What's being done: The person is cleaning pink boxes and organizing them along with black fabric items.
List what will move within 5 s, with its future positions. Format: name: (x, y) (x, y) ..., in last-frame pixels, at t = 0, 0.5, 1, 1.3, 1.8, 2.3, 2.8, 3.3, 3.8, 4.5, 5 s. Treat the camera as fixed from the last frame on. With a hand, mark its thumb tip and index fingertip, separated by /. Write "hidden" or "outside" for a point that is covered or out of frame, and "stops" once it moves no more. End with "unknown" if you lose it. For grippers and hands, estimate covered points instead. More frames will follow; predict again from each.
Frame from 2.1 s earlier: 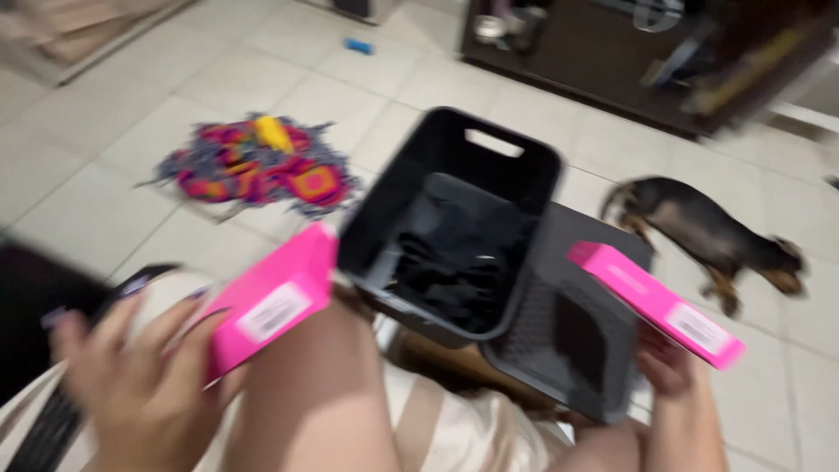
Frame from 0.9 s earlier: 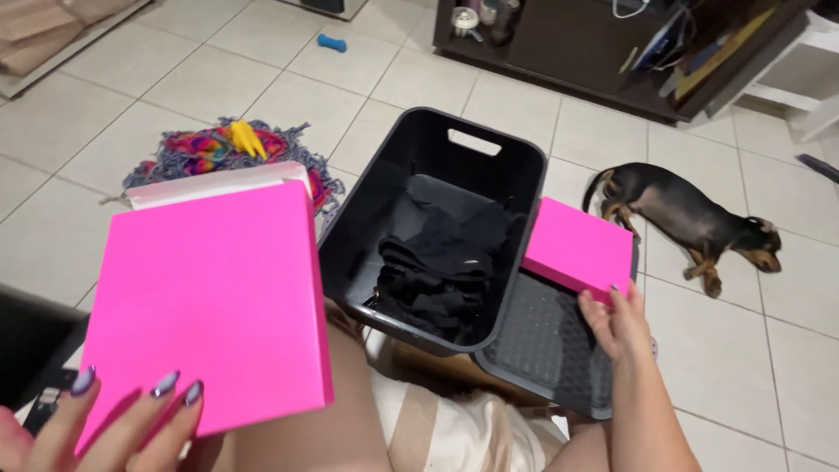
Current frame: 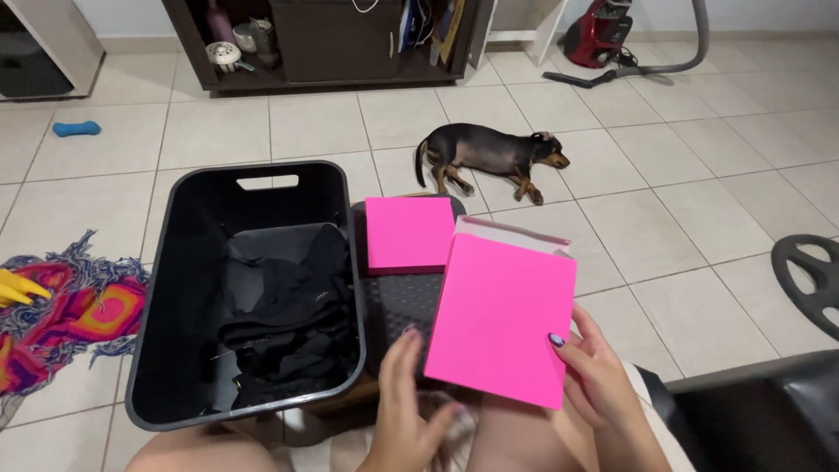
pink box with open flap: (503, 315) (480, 329) (461, 316) (476, 339) (491, 361) (492, 357) (487, 355) (489, 350) (495, 359) (491, 349) (499, 340)
orange cloth: hidden hidden hidden (562, 330) (562, 325) (580, 351) (608, 374) (564, 343) (576, 320) (585, 353) (570, 382)
left hand: (461, 409)/(425, 346) (441, 393)/(440, 381) (433, 382)/(433, 367) (452, 401)/(434, 370) (469, 437)/(447, 377) (468, 437)/(444, 376) (460, 423)/(443, 376) (446, 416)/(462, 392) (429, 398)/(447, 385) (429, 395)/(429, 364) (443, 395)/(432, 358)
right hand: (551, 342)/(550, 299) (679, 363)/(712, 334) unknown

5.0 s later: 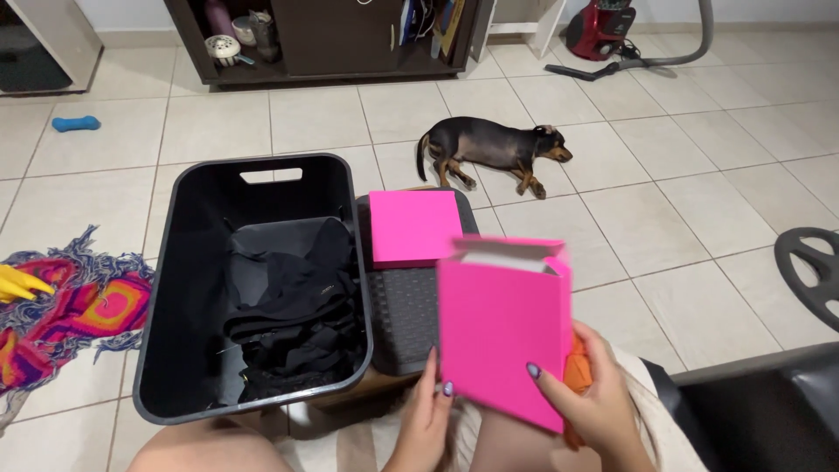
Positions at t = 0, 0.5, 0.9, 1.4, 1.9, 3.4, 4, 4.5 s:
pink box with open flap: (505, 334) (466, 315) (487, 362) (480, 373) (466, 339) (449, 337) (477, 367) (484, 384)
orange cloth: (577, 376) (515, 375) (520, 312) (515, 301) (509, 342) (548, 324) (585, 362) (550, 335)
left hand: (447, 390)/(436, 352) (466, 378)/(454, 343) (483, 402)/(467, 354) (480, 413)/(461, 354) (464, 398)/(447, 345) (405, 366)/(406, 333) (407, 370)/(420, 339) (417, 366)/(434, 344)
right hand: (535, 372)/(558, 322) (491, 409)/(480, 374) (520, 343)/(500, 301) (492, 340)/(468, 308) (477, 382)/(459, 352) (537, 342)/(521, 320) (613, 361)/(605, 340) (562, 354)/(536, 327)

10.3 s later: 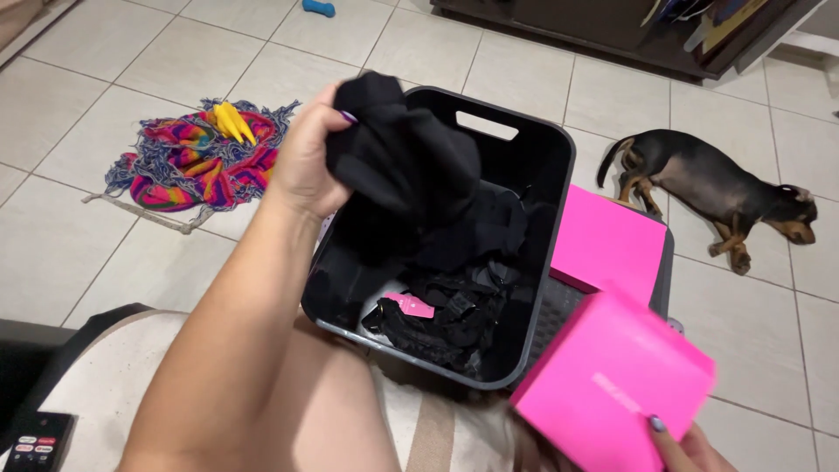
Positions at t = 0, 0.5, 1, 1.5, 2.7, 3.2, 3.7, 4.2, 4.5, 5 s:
pink box with open flap: (613, 391) outside stops
black bra top: (397, 157) (423, 294) (582, 462) (542, 446) (730, 336) (747, 432) outside outside outside outside
left hand: (348, 124)/(367, 90) (207, 198)/(264, 97) unknown
right hand: (653, 420)/(661, 410) (633, 391)/(656, 371) outside/(583, 341) outside/(607, 411) outside outside unknown

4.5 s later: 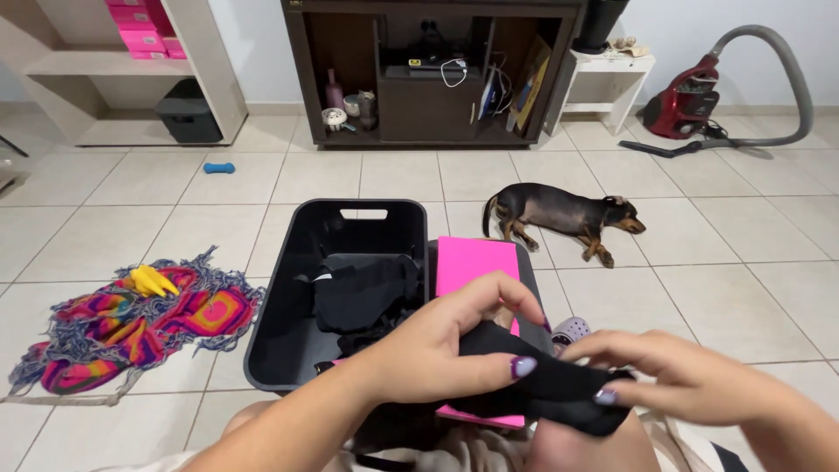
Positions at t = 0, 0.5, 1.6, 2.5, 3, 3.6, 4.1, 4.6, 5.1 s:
black bra top: (537, 387) (497, 414) (464, 415) (563, 395) (525, 401) (504, 395) (504, 391) (511, 387) (540, 388)
left hand: (524, 363)/(534, 323) (472, 379)/(503, 348) (416, 370)/(425, 371) (476, 355)/(473, 298) (479, 363)/(484, 342) (488, 388)/(472, 351) (493, 390)/(475, 351) (499, 394)/(490, 367) (521, 385)/(512, 359)
right hand: (601, 389)/(560, 364) (576, 438)/(562, 437) (534, 430)/(535, 424) (563, 336)/(543, 334) (527, 360)/(510, 359) (518, 361)/(502, 365) (523, 403)/(506, 378) (535, 405)/(513, 392) (565, 403)/(549, 383)

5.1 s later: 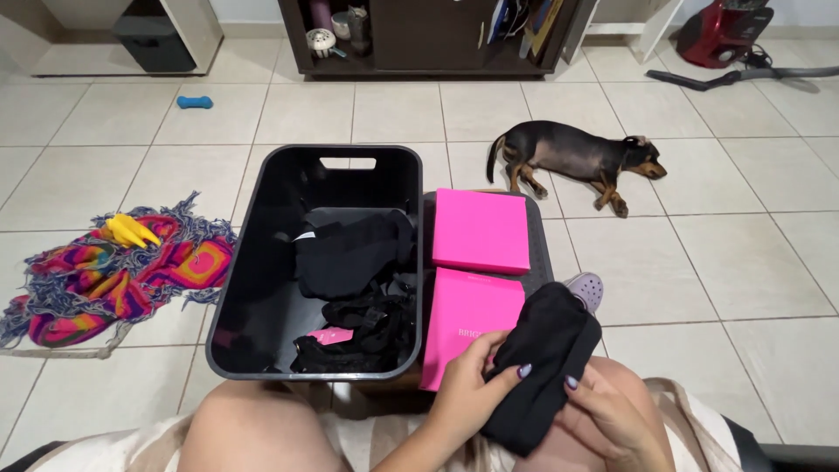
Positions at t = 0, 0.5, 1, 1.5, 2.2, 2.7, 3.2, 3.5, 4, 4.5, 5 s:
pink box with open flap: (465, 328) (486, 332) (497, 336) (528, 317) (521, 378) (511, 410) (487, 384) (484, 364) (471, 357) (487, 375) (484, 374)
black bra top: (541, 364) (573, 314) (561, 309) (601, 311) (641, 282) (551, 333) (606, 377) (603, 424) (555, 382) (518, 349) (521, 358)
left hand: (521, 367)/(513, 335) (486, 331)/(454, 292) (478, 305)/(447, 285) (488, 300)/(463, 261) (506, 410)/(515, 407) (511, 449)/(508, 437) (495, 422)/(499, 424) (485, 405)/(486, 375) (493, 407)/(479, 411) (480, 397)/(481, 406) (475, 387)/(479, 389)
right hand: (567, 379)/(551, 353) (593, 319)/(581, 306) (583, 319)/(576, 308) (629, 327)/(616, 302) (668, 315)/(631, 289) (585, 341)/(550, 323) (599, 383)/(596, 385) (587, 413)/(582, 389) (565, 392)/(554, 372) (554, 358)/(526, 339) (565, 368)/(536, 351)

